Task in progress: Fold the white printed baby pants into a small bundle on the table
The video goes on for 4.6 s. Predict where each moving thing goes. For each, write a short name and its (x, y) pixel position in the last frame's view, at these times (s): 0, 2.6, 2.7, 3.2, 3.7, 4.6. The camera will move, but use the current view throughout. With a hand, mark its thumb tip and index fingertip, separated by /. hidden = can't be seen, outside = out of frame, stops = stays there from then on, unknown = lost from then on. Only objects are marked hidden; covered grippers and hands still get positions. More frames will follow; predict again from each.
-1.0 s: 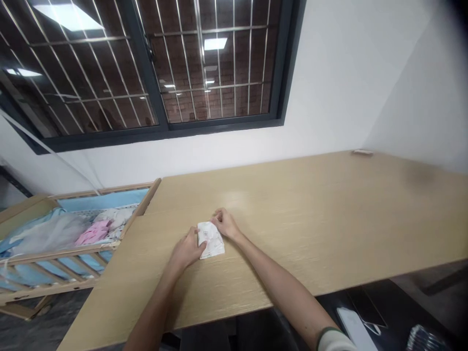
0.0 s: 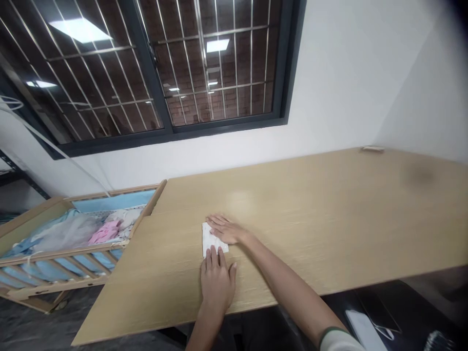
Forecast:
white printed baby pants: (214, 240) (192, 316) (200, 289) (218, 264) (220, 254) (220, 254)
right hand: (211, 230)/(205, 220) (236, 257)/(217, 252) (240, 236)/(225, 232) (235, 220)/(232, 221) (232, 205)/(230, 205) (232, 203)/(232, 204)

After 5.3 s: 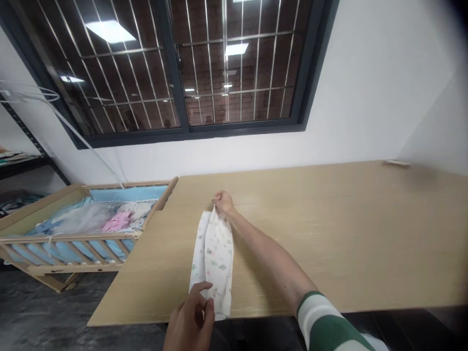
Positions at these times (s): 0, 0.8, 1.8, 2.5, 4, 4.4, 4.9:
white printed baby pants: (214, 256) (210, 253) (218, 258) (220, 258) (223, 243) (219, 240) (220, 245)
left hand: (210, 296)/(211, 286) (220, 324)/(216, 297) (250, 327)/(230, 293) (200, 321)/(217, 310) (222, 245)/(217, 239) (231, 274)/(222, 260) (219, 273)/(221, 260)
right hand: (214, 200)/(216, 196) (188, 288)/(174, 265) (207, 220)/(203, 210) (237, 319)/(227, 300) (216, 231)/(212, 221) (210, 253)/(201, 242) (213, 231)/(207, 220)

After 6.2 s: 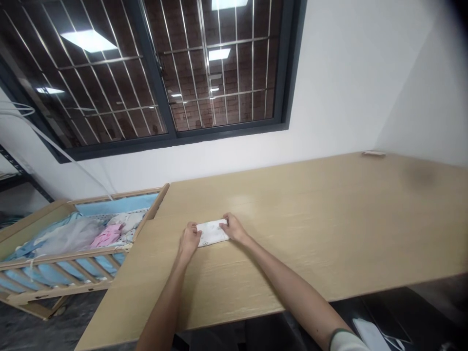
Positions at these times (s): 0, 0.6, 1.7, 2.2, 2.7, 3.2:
white printed baby pants: (213, 232) (211, 232) (215, 230) (216, 242) (214, 239) (214, 244)
left hand: (198, 230)/(197, 223) (213, 236)/(205, 224) (204, 232)/(204, 224) (208, 244)/(206, 234) (235, 265)/(223, 249) (233, 265)/(223, 250)
right hand: (222, 223)/(222, 216) (214, 233)/(210, 222) (221, 216)/(224, 207) (219, 219)/(219, 217) (207, 239)/(198, 230) (209, 238)/(202, 229)

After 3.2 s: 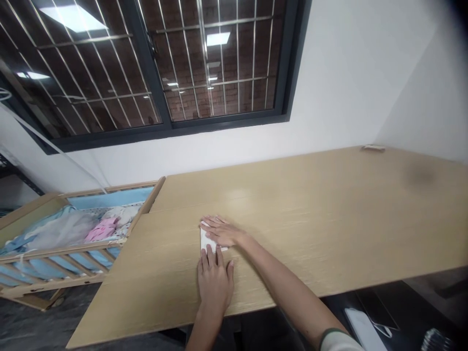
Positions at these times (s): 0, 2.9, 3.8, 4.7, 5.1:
white printed baby pants: (211, 239) (168, 348) (218, 253) (217, 253) (207, 253)
right hand: (206, 234)/(199, 224) (229, 269)/(215, 261) (237, 208)/(232, 204) (230, 202)/(231, 200) (215, 197)/(216, 191)

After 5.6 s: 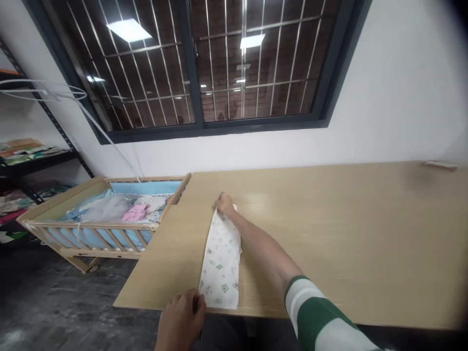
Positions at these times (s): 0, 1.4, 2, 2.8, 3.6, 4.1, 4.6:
white printed baby pants: (222, 257) (224, 257) (228, 253) (233, 245) (232, 240) stops
left hand: (198, 296)/(197, 310) (234, 323)/(232, 297) (216, 312)/(226, 304) (220, 221)/(225, 221) (244, 279)/(236, 266) (245, 277)/(236, 258) (219, 260)/(224, 261)
right hand: (218, 203)/(218, 200) (220, 213)/(216, 205) (240, 320)/(233, 303) (240, 220)/(237, 218) (216, 265)/(204, 253) (222, 226)/(216, 216) (239, 261)/(235, 247)

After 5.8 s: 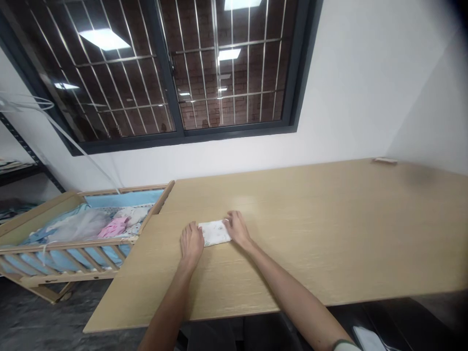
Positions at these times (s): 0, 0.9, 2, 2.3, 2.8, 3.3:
white printed baby pants: (214, 233) (214, 233) (219, 249) stops
left hand: (201, 228)/(198, 224) (217, 243)/(210, 228) (211, 260)/(205, 255) (227, 278)/(221, 262) (228, 278)/(220, 259) (205, 259)/(199, 263)
right hand: (225, 221)/(225, 214) (220, 238)/(217, 223) (218, 232)/(218, 224) (206, 261)/(196, 246) (211, 247)/(203, 239) (226, 227)/(227, 215)

